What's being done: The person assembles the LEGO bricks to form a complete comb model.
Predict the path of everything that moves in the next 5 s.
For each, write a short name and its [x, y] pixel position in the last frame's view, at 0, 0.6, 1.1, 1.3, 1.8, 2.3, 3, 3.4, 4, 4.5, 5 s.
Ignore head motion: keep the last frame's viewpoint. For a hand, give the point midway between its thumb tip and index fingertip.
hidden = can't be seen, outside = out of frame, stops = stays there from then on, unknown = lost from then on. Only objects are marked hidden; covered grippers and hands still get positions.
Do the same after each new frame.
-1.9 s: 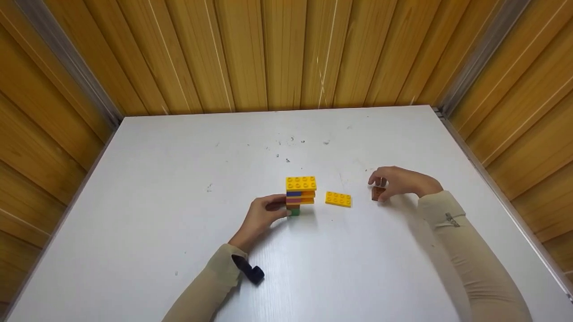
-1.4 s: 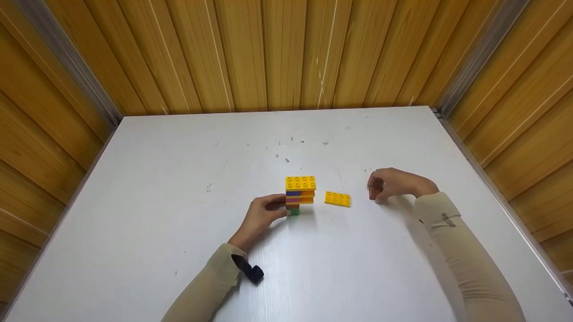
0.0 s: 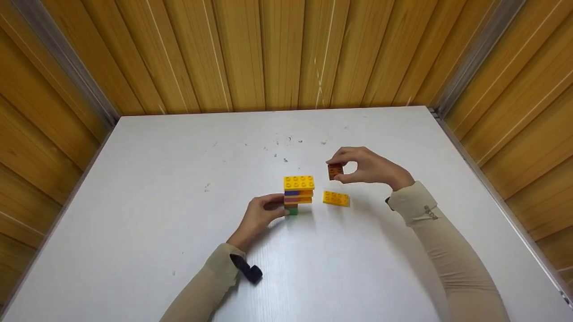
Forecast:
brown LEGO brick: [336, 171] [318, 168] [301, 174] [297, 176] [294, 177] stops
right hand: [336, 177] [321, 174] [304, 180] [299, 181] [296, 182] [295, 183] [294, 184] [294, 183] [295, 185] [295, 184] [306, 186]

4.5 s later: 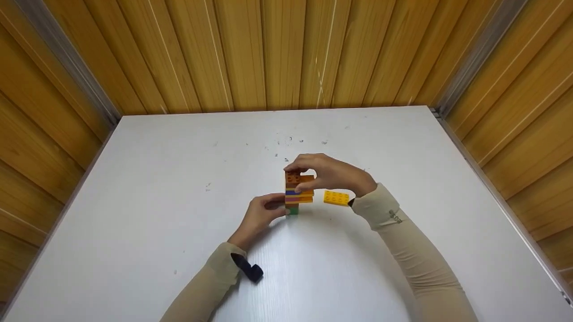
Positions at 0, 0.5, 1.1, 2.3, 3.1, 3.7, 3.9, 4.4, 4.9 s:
flat yellow LEGO plate: [337, 198] [337, 198] [337, 198] [337, 198] [334, 192] [335, 176] [333, 173] [327, 166] [319, 164]
right hand: [296, 184] [307, 186] [322, 189] [337, 202] [335, 196] [335, 181] [335, 178] [328, 171] [320, 170]

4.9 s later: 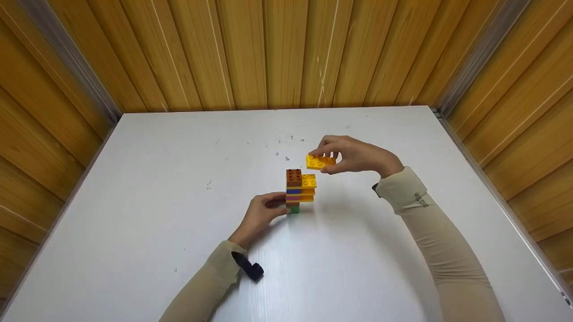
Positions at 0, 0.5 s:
flat yellow LEGO plate: [321, 163] [309, 167]
right hand: [322, 169] [310, 172]

